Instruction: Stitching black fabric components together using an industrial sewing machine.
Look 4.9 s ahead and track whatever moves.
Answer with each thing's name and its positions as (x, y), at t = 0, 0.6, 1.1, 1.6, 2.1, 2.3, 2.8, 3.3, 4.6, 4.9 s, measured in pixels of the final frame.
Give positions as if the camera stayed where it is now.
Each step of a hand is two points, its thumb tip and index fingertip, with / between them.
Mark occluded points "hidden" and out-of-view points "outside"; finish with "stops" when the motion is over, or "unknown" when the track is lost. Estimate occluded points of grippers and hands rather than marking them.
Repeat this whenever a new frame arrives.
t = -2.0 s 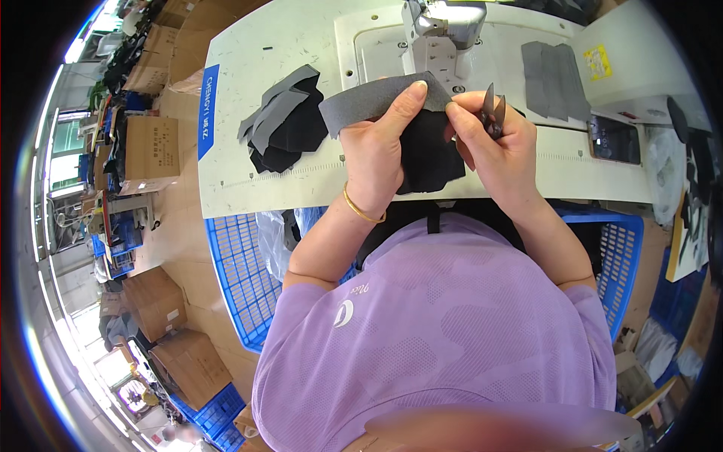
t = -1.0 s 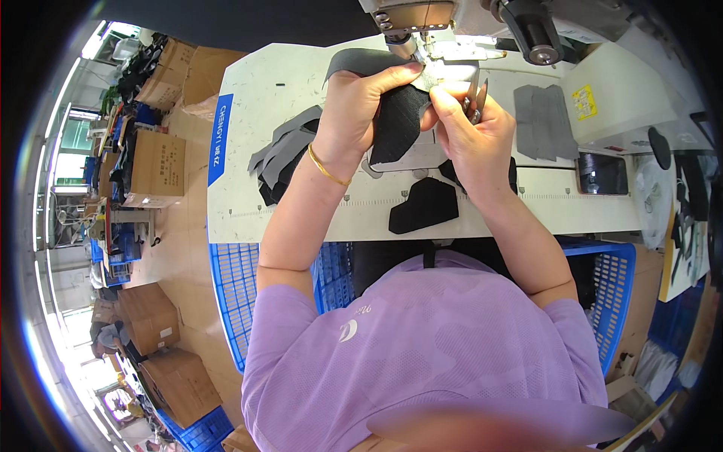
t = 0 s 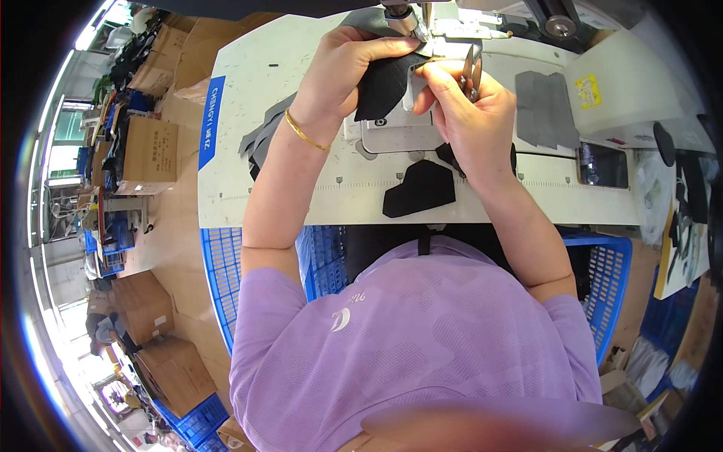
black thread snips: (471, 73) (465, 83) (454, 90) (448, 134) (403, 133) (413, 126) (407, 123) (409, 111) (465, 146) (471, 151)
gray fabric strip: (371, 20) hidden hidden (326, 75) (332, 128) (330, 122) (336, 130) (320, 128) (288, 132) (288, 132)
black fabric piece: (383, 86) (388, 72) (389, 70) (358, 129) (372, 166) (364, 168) (368, 178) (351, 168) (310, 144) (310, 144)
black fabric piece: (420, 189) (420, 189) (420, 189) (420, 189) (420, 189) (420, 189) (420, 189) (420, 189) (416, 152) (421, 156)
left hand: (405, 41)/(410, 33) (401, 30)/(407, 20) (393, 31)/(398, 33) (355, 81)/(358, 77) (374, 130)/(367, 119) (364, 126)/(362, 118) (372, 135)/(370, 119) (349, 129)/(354, 133) (390, 136)/(381, 121) (397, 122)/(406, 118)
right hand: (432, 74)/(423, 88) (426, 85)/(417, 92) (431, 99)/(420, 108) (432, 134)/(437, 130) (394, 140)/(420, 141) (408, 137)/(428, 130) (399, 137)/(411, 122) (402, 129)/(406, 118) (437, 144)/(438, 143) (442, 152)/(439, 147)

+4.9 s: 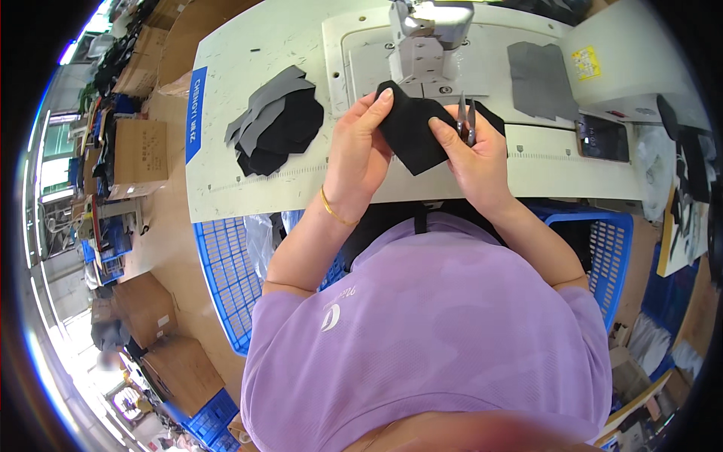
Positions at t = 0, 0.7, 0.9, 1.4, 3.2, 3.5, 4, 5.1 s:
black thread snips: (467, 121) (498, 42) (504, 38) (472, 95) (480, 121) (474, 101) (474, 36) (459, 40)
black fabric piece: (413, 129) (389, 144) (399, 142) (426, 116) (421, 151) (412, 134) (393, 69) (369, 56)
gray fabric strip: hidden (496, 78) (504, 77) (419, 140) (364, 118) (355, 83) (348, 5) outside
left hand: (386, 94)/(395, 90) (395, 104)/(403, 101) (405, 101)/(408, 96) (415, 93)/(415, 87) (400, 93)/(406, 89) (399, 66)/(398, 64) (401, 8)/(405, 16) (391, 8)/outside
right hand: (436, 122)/(433, 118) (495, 47)/(489, 31) (500, 41)/(501, 31) (434, 102)/(439, 103) (442, 120)/(436, 123) (435, 99)/(431, 102) (435, 36)/(427, 53) (421, 43)/(410, 55)

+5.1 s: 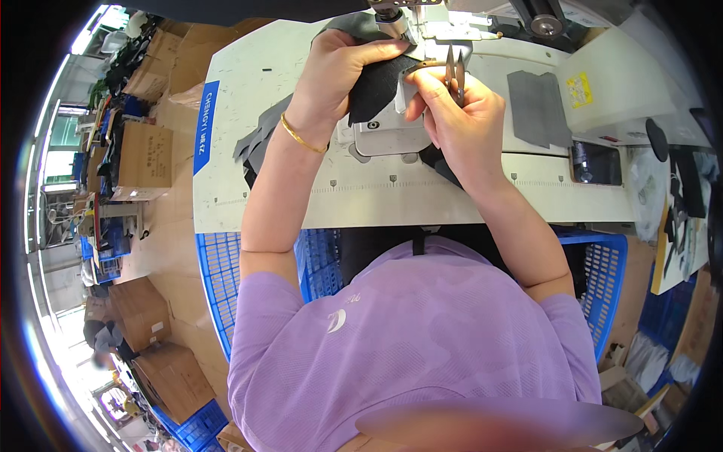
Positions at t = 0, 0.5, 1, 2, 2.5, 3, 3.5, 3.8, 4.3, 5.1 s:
black thread snips: (455, 77) (447, 85) (445, 91) (393, 133) (474, 146) (467, 163) (444, 151) (447, 143) (482, 132) (466, 152)
black fabric piece: (374, 90) (377, 73) (377, 74) (367, 179) (307, 145) (304, 154) stops
gray fabric strip: (359, 25) hidden hidden (327, 137) (278, 118) (277, 138) stops
black fabric piece: hidden hidden hidden hidden hidden hidden (435, 163) (434, 163) (461, 153) (434, 167)
stack of black fabric pieces: (438, 163) (438, 163) (438, 163) (438, 163) (441, 164) (445, 171) (422, 164) (414, 159) (413, 159) (418, 165)
left hand: (395, 44)/(401, 34) (393, 34)/(395, 23) (394, 27)/(400, 21) (364, 127)/(359, 119) (291, 137)/(266, 128) (443, 177)/(432, 137) (425, 185)/(416, 148) (418, 171)/(407, 148) (395, 156)/(397, 144) (428, 150)/(423, 154)
right hand: (421, 80)/(410, 91) (417, 89)/(404, 97) (417, 96)/(403, 105) (389, 144)/(409, 141) (458, 147)/(473, 139) (460, 169)/(466, 143) (437, 166)/(442, 137) (434, 154)/(444, 135) (461, 137)/(467, 133) (450, 153)/(460, 144)

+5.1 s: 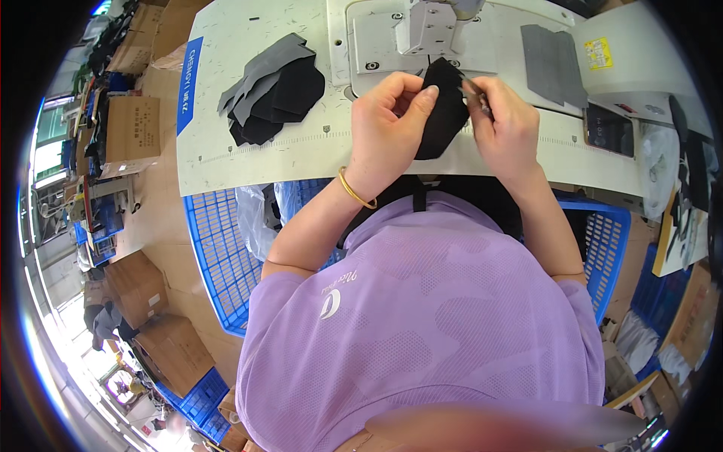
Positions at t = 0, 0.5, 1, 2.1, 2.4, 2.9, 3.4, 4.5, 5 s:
black thread snips: (479, 97) (549, 111) (527, 26) (476, 71) (476, 73) (489, 101) (483, 64) (478, 13) (476, 19)
black fabric piece: (443, 111) (378, 97) (400, 116) (421, 126) (423, 128) (423, 127) (410, 81) (385, 31) (378, 15)
gray fabric strip: hidden hidden (535, 63) (373, 79) (361, 82) (363, 80) (352, 17) outside outside
left hand: (437, 91)/(431, 96) (367, 81)/(368, 65) (399, 68)/(399, 72) (412, 91)/(411, 68) (416, 75)/(417, 69) (410, 68)/(411, 66) (410, 18)/(408, 25) outside outside
right hand: (460, 96)/(472, 88) (554, 118)/(551, 111) (529, 35)/(527, 22) (435, 74)/(446, 80) (434, 74)/(448, 80) (447, 93)/(442, 100) (446, 52)/(441, 67) (443, 8)/(437, 27) (438, 11)/(426, 21)

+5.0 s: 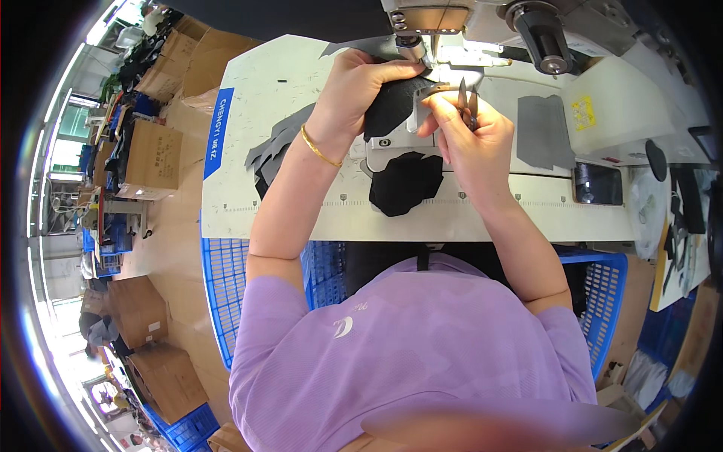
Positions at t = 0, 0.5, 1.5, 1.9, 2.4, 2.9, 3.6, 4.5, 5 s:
black thread snips: (468, 106) (462, 110) (448, 161) (421, 153) (413, 130) (450, 166) (442, 150) (478, 168) (499, 180)
black fabric piece: (390, 107) (389, 93) (371, 162) (394, 182) (384, 204) (318, 160) stops
gray fabric strip: (367, 45) (354, 67) (332, 109) (358, 140) (378, 153) (284, 131) (292, 142) stops
black fabric piece: hidden hidden hidden hidden hidden (403, 181) (423, 187) (403, 162) (413, 172)
stack of black fabric pieces: (406, 183) (406, 183) (406, 183) (406, 183) (406, 183) (406, 183) (419, 197) (417, 182) (418, 184)
left hand: (411, 63)/(418, 58) (409, 49)/(415, 40) (368, 113)/(365, 118) (390, 146)/(386, 152) (389, 154)/(407, 171) (303, 137)/(298, 131) (420, 187)/(413, 171) (392, 137)/(397, 136) (401, 133)/(407, 131)
right hand: (437, 101)/(427, 110) (432, 109)/(423, 118) (435, 168)/(449, 152) (417, 165)/(437, 163) (415, 149)/(408, 146) (449, 161)/(442, 162) (432, 152)/(426, 147) (492, 143)/(491, 128) (479, 168)/(475, 157)

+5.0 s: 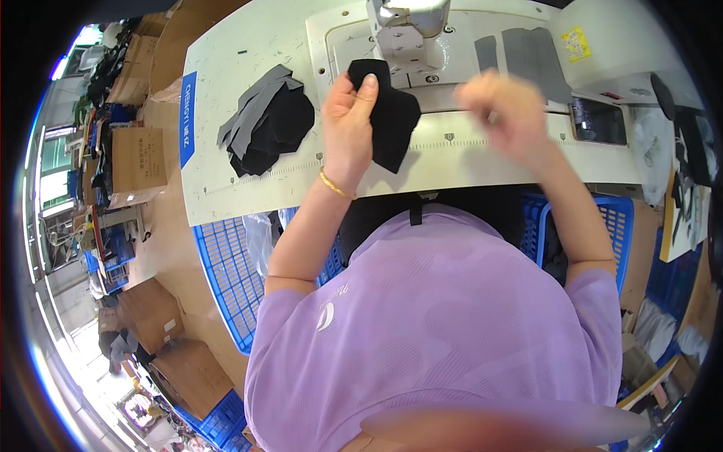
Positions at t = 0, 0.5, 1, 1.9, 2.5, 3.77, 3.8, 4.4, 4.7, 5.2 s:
black thread snips: (490, 115) (497, 68) (500, 39) (447, 71) (454, 82) (462, 98) (462, 98) (460, 103) (461, 94) (449, 42)
black fabric piece: (390, 115) (352, 95) (381, 121) (405, 133) (408, 143) (411, 140) (410, 139) (412, 142) (415, 140) (367, 88)
gray fabric strip: (487, 53) (487, 53) (490, 80) (348, 103) (336, 113) (336, 109) (336, 109) (335, 111) (337, 108) (308, 23)
stack of black fabric pieces: (395, 127) (407, 124) (401, 150) stops
left hand: (371, 76)/(378, 73) (334, 62)/(352, 57) (368, 85)/(374, 80) (391, 103)/(395, 87) (387, 82)/(397, 89) (384, 84)/(391, 82) (383, 83)/(392, 81) (389, 84)/(397, 87) (390, 87)/(397, 88) (373, 24)/(368, 49)
right hand: (466, 104)/(458, 91) (435, 176)/(413, 149) (495, 45)/(498, 38) (413, 82)/(432, 90) (418, 91)/(432, 97) (425, 91)/(432, 94) (426, 90)/(432, 94) (424, 97)/(430, 93) (425, 89)/(434, 94) (408, 47)/(405, 58)

